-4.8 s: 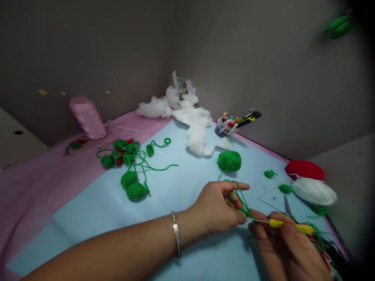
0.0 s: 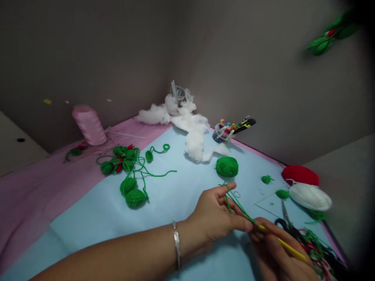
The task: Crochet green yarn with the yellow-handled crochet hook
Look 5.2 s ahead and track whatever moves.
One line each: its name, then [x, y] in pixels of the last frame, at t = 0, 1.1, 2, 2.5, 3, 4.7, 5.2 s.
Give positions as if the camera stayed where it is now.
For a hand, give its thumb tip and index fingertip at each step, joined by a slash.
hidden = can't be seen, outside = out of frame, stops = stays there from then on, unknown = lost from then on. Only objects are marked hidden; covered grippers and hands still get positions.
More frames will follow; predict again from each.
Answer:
yellow-handled crochet hook: [281, 242] [261, 255] [250, 249] [270, 254] [266, 245] [294, 243] [312, 259]
small green crochet piece with working yarn: [252, 222] [249, 236] [242, 229] [253, 230] [250, 222] [267, 230] [277, 242]
left hand: [275, 242]/[233, 185] [265, 262]/[230, 182] [251, 247]/[227, 180] [273, 259]/[244, 188] [273, 245]/[240, 187] [233, 174]/[220, 187] [286, 223]/[246, 252]
right hand: [264, 232]/[264, 226] [290, 252]/[264, 235] [256, 204]/[253, 207] [245, 237]/[251, 244] [238, 235]/[247, 215] [274, 232]/[283, 226] [276, 241]/[282, 235]

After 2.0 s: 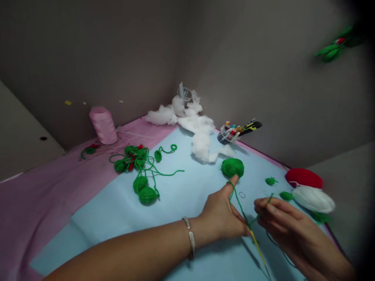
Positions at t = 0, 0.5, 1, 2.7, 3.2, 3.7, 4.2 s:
yellow-handled crochet hook: [257, 245] [276, 250] [271, 243] [298, 241] [316, 256] [292, 256] [287, 252]
small green crochet piece with working yarn: [248, 227] [260, 228] [256, 221] [272, 228] [283, 239] [270, 231] [262, 225]
left hand: [258, 244]/[233, 180] [281, 254]/[251, 188] [282, 240]/[246, 188] [242, 175]/[230, 187] [294, 221]/[254, 247] [297, 243]/[260, 206] [302, 252]/[243, 191]
right hand: [264, 204]/[260, 207] [252, 235]/[257, 242] [244, 233]/[252, 214] [279, 230]/[287, 226] [282, 238]/[287, 234] [270, 245]/[273, 236] [270, 237]/[267, 230]

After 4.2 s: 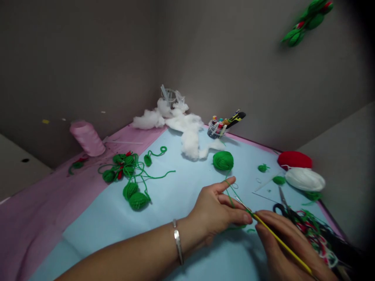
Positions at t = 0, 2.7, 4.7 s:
yellow-handled crochet hook: [275, 237] [291, 234] hidden
small green crochet piece with working yarn: [249, 214] [244, 211] [242, 226]
left hand: [279, 234]/[233, 183] [267, 225]/[233, 183] [248, 233]/[248, 214]
right hand: [259, 224]/[256, 218] [281, 233]/[273, 219] unknown

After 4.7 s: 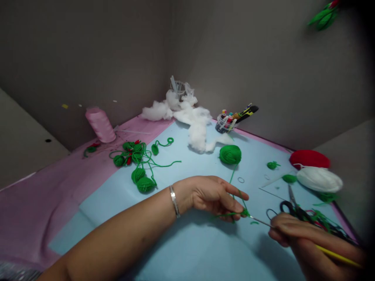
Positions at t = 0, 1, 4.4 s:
small green crochet piece with working yarn: [244, 212] [256, 204] [250, 195]
left hand: [250, 218]/[251, 203] [273, 214]/[247, 182] [270, 201]/[246, 197]

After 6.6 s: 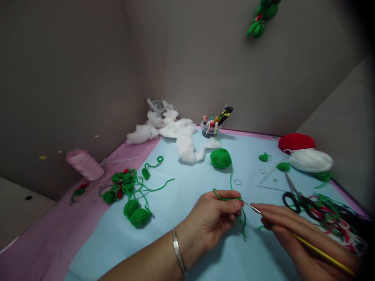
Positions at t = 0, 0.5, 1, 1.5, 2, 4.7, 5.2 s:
yellow-handled crochet hook: [296, 237] [297, 237] [301, 249] [305, 231] [301, 235] hidden hidden
small green crochet piece with working yarn: [240, 201] [240, 202] [242, 205] [259, 226] [251, 218] hidden hidden
left hand: [245, 206]/[238, 195] [240, 207]/[240, 197] [247, 209]/[244, 202] [279, 239]/[260, 226] [283, 239]/[238, 186] unknown
right hand: [271, 227]/[259, 214] [270, 227]/[258, 217] [268, 233]/[253, 222] [274, 217]/[268, 208] [270, 219]/[260, 209] unknown

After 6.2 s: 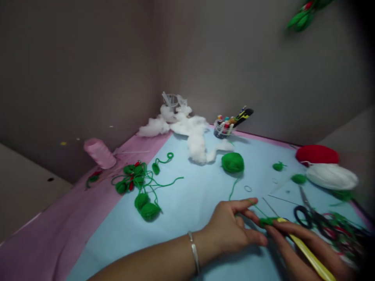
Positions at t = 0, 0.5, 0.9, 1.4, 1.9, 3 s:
yellow-handled crochet hook: [296, 240] [293, 245] [293, 250] [279, 246] [279, 246] [292, 237]
small green crochet piece with working yarn: [266, 222] [265, 224] [265, 226] [259, 221] [257, 219] [260, 221]
left hand: [294, 260]/[260, 202] [283, 238]/[260, 201] [285, 240]/[258, 198] [280, 231]/[252, 197] [281, 234]/[237, 185] [278, 233]/[220, 173]
right hand: [272, 232]/[280, 227] [266, 235]/[272, 231] [269, 237]/[271, 232] [266, 240]/[262, 232] [267, 243]/[260, 232] [282, 225]/[263, 217]

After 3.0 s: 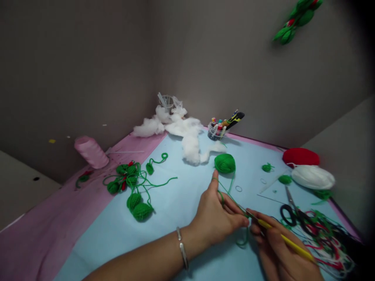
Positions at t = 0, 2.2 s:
left hand: [263, 229]/[213, 173] [269, 237]/[247, 198]

